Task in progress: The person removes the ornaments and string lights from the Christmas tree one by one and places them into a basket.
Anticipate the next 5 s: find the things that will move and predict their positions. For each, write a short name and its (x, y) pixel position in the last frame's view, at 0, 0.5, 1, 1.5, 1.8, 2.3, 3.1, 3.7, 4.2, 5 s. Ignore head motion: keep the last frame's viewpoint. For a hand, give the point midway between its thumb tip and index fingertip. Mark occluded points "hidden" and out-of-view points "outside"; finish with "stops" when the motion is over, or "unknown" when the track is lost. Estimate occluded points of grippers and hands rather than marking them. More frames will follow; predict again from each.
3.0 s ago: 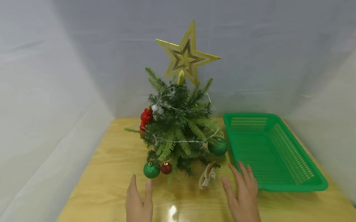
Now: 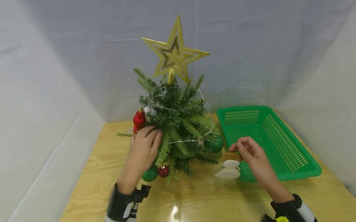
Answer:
wooden snowman ornament: (230, 166) (255, 168) (257, 168) (253, 173) (257, 175) (253, 163) (253, 169) (252, 171) stops
left hand: (158, 132) (158, 133) (159, 134) (158, 135) (158, 135) (159, 135) (159, 136) (163, 138) (164, 138) (159, 133)
right hand: (230, 143) (253, 133) (256, 140) (245, 158) (250, 158) (249, 155) (251, 163) (250, 166) (250, 166) (247, 165)

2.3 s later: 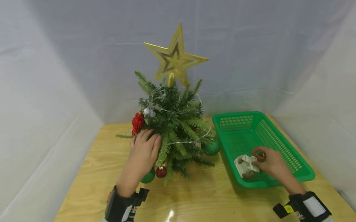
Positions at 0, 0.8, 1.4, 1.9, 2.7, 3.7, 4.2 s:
wooden snowman ornament: (248, 166) (248, 172) (247, 174) (246, 175) (247, 176) (242, 176) hidden
left hand: (157, 136) (158, 138) (161, 139) (162, 139) (157, 134) (134, 116) (134, 118)
right hand: (245, 158) (246, 166) (245, 169) (246, 169) (242, 168) (229, 161) (220, 160)

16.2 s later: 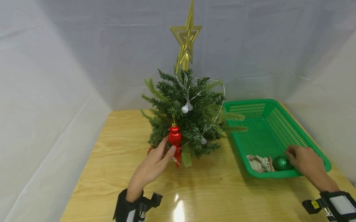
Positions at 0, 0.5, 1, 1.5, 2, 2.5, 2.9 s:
green glitter ball ornament: (282, 163) (284, 163) (284, 163) (285, 171) stops
left hand: (167, 139) (167, 138) (159, 136) (135, 105) (147, 98) (144, 101) unknown
right hand: (277, 152) (283, 153) (281, 153) (279, 152) (257, 149) (224, 147) unknown

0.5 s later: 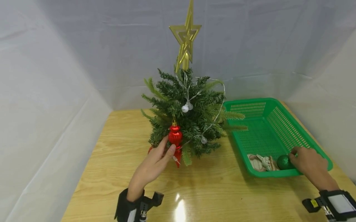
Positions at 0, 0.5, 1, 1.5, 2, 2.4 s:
green glitter ball ornament: (285, 162) (285, 162) (286, 170) stops
left hand: (167, 138) (159, 136) (135, 105) (147, 98) (145, 101) unknown
right hand: (284, 152) (282, 152) (279, 151) (258, 148) (224, 146) unknown

